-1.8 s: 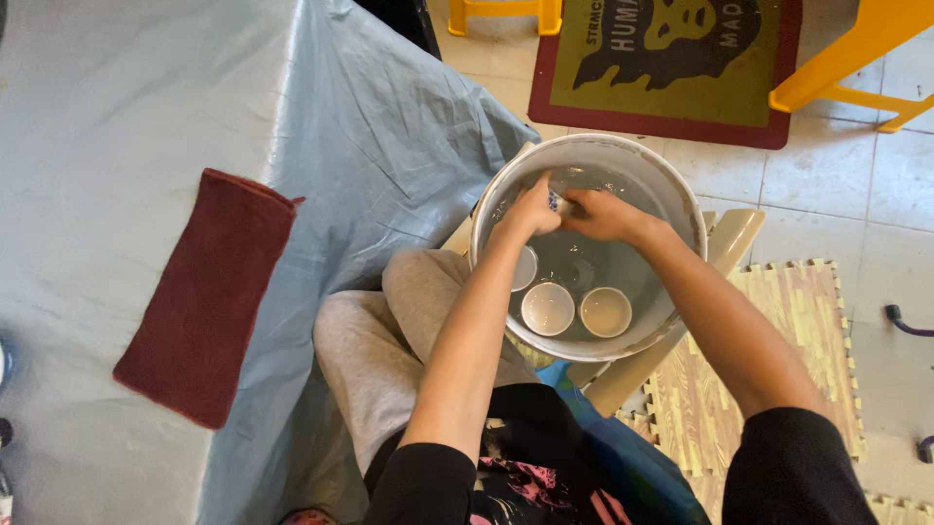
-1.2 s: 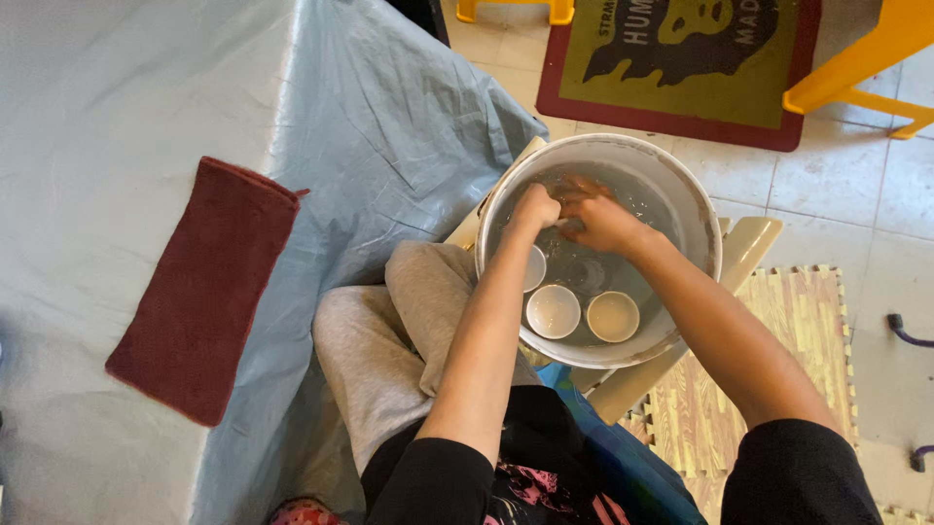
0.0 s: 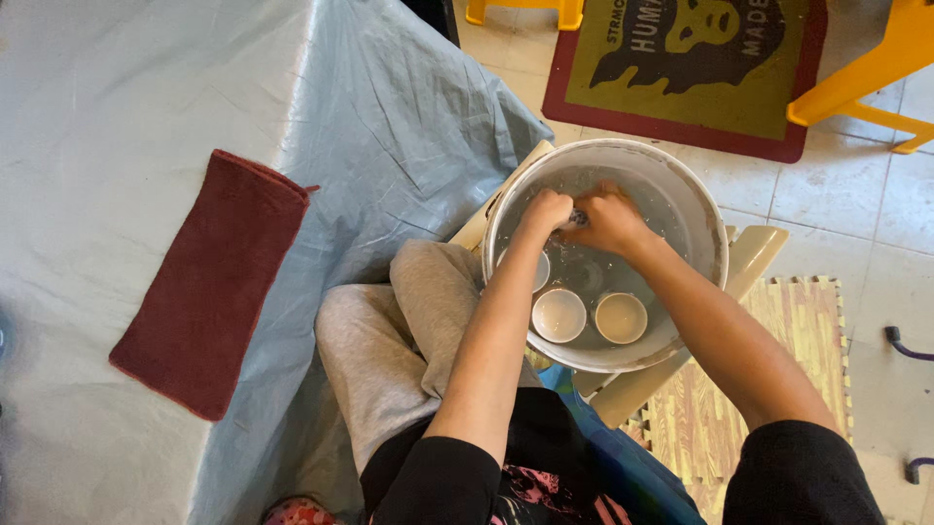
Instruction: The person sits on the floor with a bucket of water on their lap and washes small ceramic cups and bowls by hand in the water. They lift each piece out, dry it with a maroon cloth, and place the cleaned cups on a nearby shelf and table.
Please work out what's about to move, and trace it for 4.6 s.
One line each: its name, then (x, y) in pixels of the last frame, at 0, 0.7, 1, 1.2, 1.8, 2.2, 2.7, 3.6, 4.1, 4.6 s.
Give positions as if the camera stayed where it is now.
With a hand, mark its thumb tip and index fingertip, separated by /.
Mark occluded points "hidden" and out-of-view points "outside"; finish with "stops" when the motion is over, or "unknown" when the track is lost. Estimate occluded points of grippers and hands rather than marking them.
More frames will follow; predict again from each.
left hand: (568, 211)/(561, 206) (582, 172)/(561, 197) (574, 186)/(565, 200) (573, 179)/(565, 187) (587, 174)/(570, 203) (573, 180)/(565, 193) (564, 180)/(564, 190) (574, 169)/(565, 176) (570, 173)/(576, 168) (563, 189)/(568, 197)
right hand: (552, 241)/(560, 204) (548, 232)/(554, 208) (547, 241)/(547, 213) (547, 229)/(550, 210) (587, 162)/(579, 166) (563, 174)/(550, 181) (569, 178)/(552, 185) (553, 234)/(550, 209) (551, 223)/(548, 208) (553, 220)/(557, 222)

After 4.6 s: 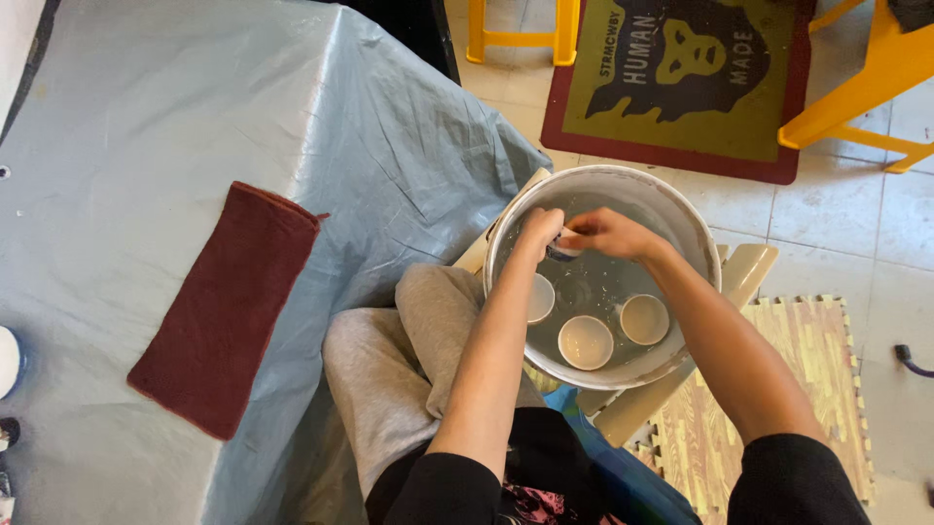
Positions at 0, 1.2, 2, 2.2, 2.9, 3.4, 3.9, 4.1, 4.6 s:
blue and white ceramic teacup: (563, 244) (563, 247) (566, 244) (567, 244) (583, 243) (570, 237) (567, 249) stops
left hand: (561, 212)/(566, 220) (566, 219)/(567, 218) (571, 195)/(573, 198) (579, 198)/(575, 205) (584, 224)/(578, 219) (577, 242)/(556, 212) (551, 242)/(548, 236) (564, 241)/(563, 227) (572, 201)/(561, 219)
right hand: (551, 241)/(555, 244) (561, 259)/(558, 252) (573, 259)/(568, 244) (564, 263)/(561, 238) (574, 263)/(572, 227) (574, 272)/(578, 248) (583, 279)/(569, 259) (578, 277)/(572, 261) (567, 228)/(570, 213)

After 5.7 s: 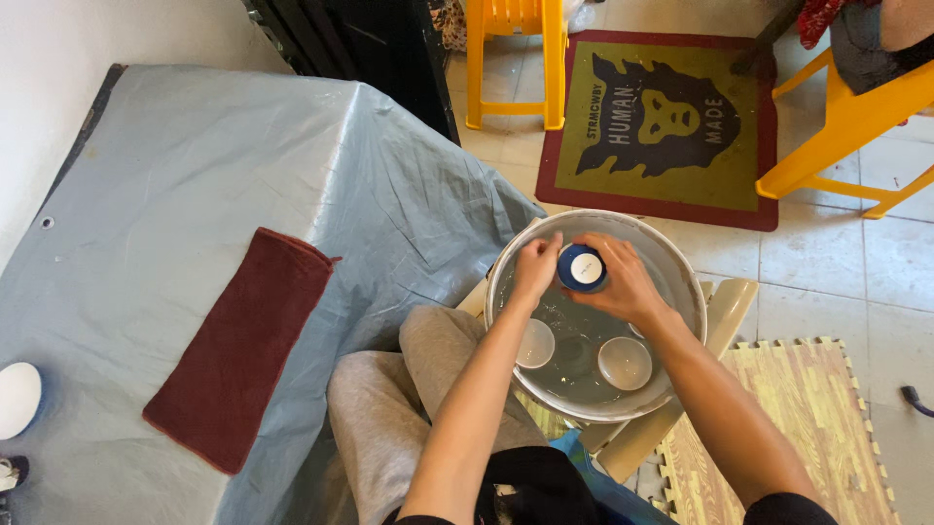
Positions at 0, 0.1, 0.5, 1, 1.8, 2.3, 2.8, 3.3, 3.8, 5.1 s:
blue and white ceramic teacup: (582, 268) (583, 270) (612, 275) (613, 290) (630, 291) (610, 296) (588, 263) (215, 343) (212, 353) hidden
maroon cloth: (241, 349) (241, 349) (241, 349) (241, 349) (241, 349) (241, 349) (241, 349) (241, 349) (262, 364) (256, 334)
left hand: (561, 230)/(562, 248) (561, 237)/(560, 247) (551, 294)/(555, 291) (555, 301)/(565, 287) (545, 318)/(558, 304) (497, 285)/(504, 263) (278, 317)/(258, 293) (193, 415)/(184, 435) (149, 401)/(163, 410) (232, 358)/(198, 335)
right hand: (572, 296)/(578, 241) (572, 298)/(581, 241) (589, 300)/(619, 249) (597, 314)/(618, 261) (602, 310)/(648, 252) (590, 319)/(612, 274) (549, 289)/(585, 239) (213, 384)/(204, 309) (247, 241)/(249, 261) (231, 321)/(218, 311)

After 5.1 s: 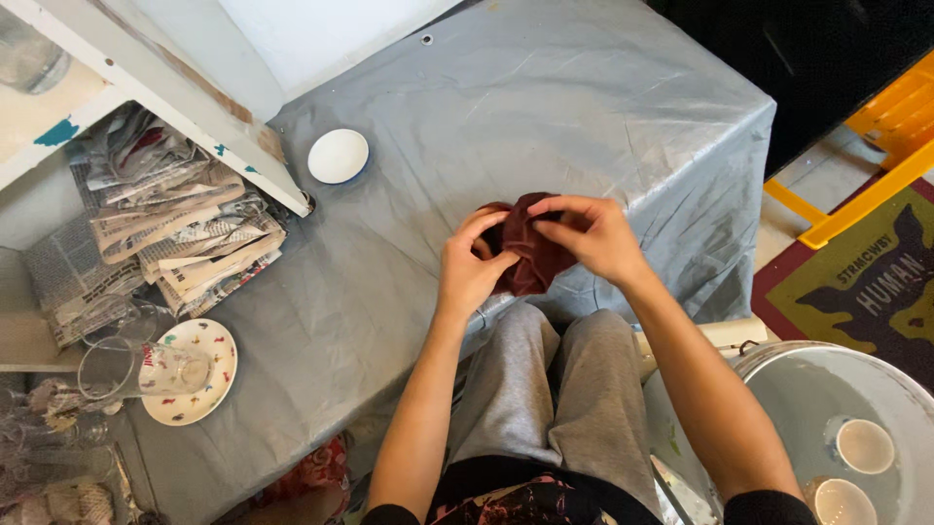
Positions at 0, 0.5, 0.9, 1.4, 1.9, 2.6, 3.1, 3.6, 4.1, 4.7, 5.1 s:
blue and white ceramic teacup: hidden hidden (599, 298) (662, 426) (677, 475) (643, 410) (621, 377) (605, 363) (587, 367) (581, 378) (589, 372)
maroon cloth: (530, 244) (534, 226) (594, 315) (666, 400) (692, 432) (651, 411) (613, 391) (639, 377) (604, 395) (609, 361) (620, 363)
left hand: (516, 252)/(503, 213) (535, 230)/(516, 199) (577, 325)/(562, 299) (632, 397)/(644, 350) (640, 449)/(666, 421) (666, 449)/(632, 375) (605, 376)/(609, 339) (597, 361)/(594, 317) (543, 335)/(583, 302) (533, 324)/(582, 320) (555, 319)/(603, 325)
right hand: (545, 226)/(538, 210) (552, 216)/(543, 193) (642, 313)/(650, 298) (661, 456)/(695, 429) (749, 496)/(722, 456) (675, 451)/(651, 435) (602, 441)/(612, 415) (653, 422)/(667, 405) (636, 466)/(628, 435) (580, 436)/(584, 414) (600, 428)/(595, 393)

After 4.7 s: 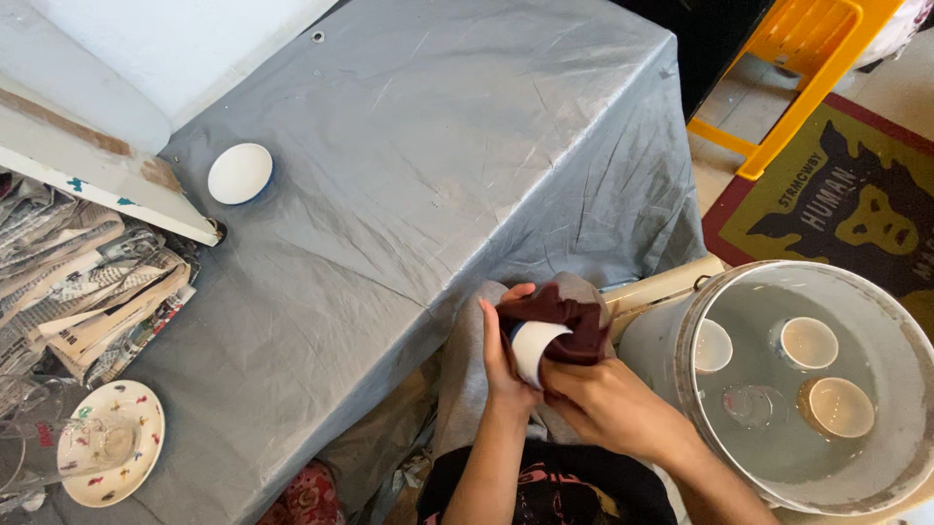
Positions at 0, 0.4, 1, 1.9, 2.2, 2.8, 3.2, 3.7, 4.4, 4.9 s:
blue and white ceramic teacup: (539, 350) (544, 341) (550, 353) (555, 356) (555, 349) (553, 358) (571, 361) stops
maroon cloth: (566, 327) (579, 326) (580, 332) (587, 343) (593, 336) (577, 370) (601, 359) (602, 359) (588, 341) (591, 348)
left hand: (479, 305)/(528, 290) (500, 295)/(550, 289) (522, 317)/(557, 299) (530, 314)/(571, 297) (536, 300)/(582, 297) (568, 300)/(605, 326) (577, 322)/(590, 316) (553, 303)/(589, 323) (534, 323)/(568, 314) (536, 331)/(570, 330)
right hand: (547, 409)/(547, 386) (567, 397)/(555, 362) (570, 408)/(554, 381) (572, 406)/(560, 375) (590, 398)/(558, 366) (601, 403)/(583, 360) (576, 415)/(574, 392) (596, 411)/(570, 390) (586, 420)/(559, 384) (585, 418)/(559, 385)

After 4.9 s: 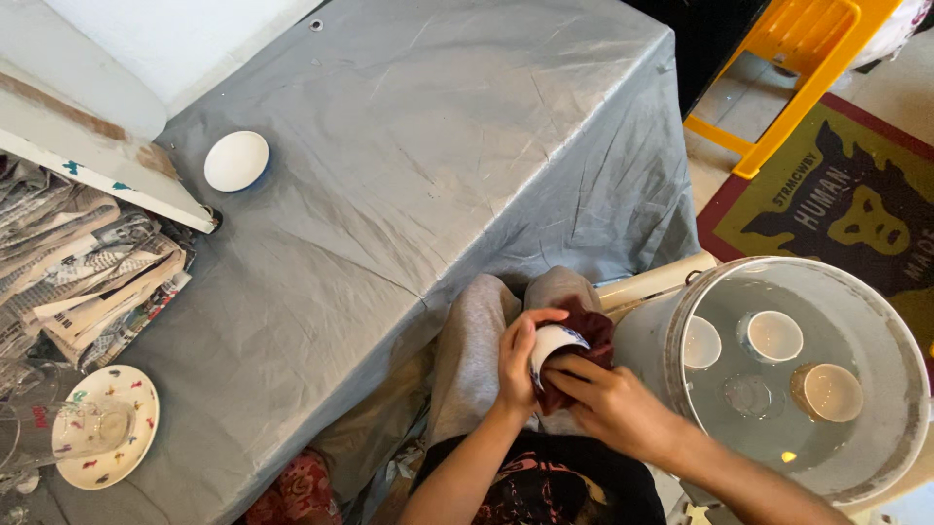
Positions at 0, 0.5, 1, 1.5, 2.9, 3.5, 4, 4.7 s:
blue and white ceramic teacup: (556, 353) (558, 349) (514, 340) (400, 307) (233, 153) stops
maroon cloth: (582, 340) (587, 339) (537, 313) (402, 284) (344, 274) (377, 334) (366, 263) (372, 268)
left hand: (528, 322)/(562, 322) (539, 307)/(568, 324) (481, 295)/(493, 295) (311, 310)/(347, 310) (308, 326)/(288, 320) (300, 324)/(309, 310) (348, 283)/(315, 253) (737, 359)/(738, 346)
right hand: (575, 409)/(550, 376) (581, 391)/(565, 366) (530, 393)/(506, 357) (388, 342)/(380, 312) (234, 174)/(218, 160) (376, 362)/(325, 300) (397, 299)/(375, 231) (789, 370)/(784, 349)

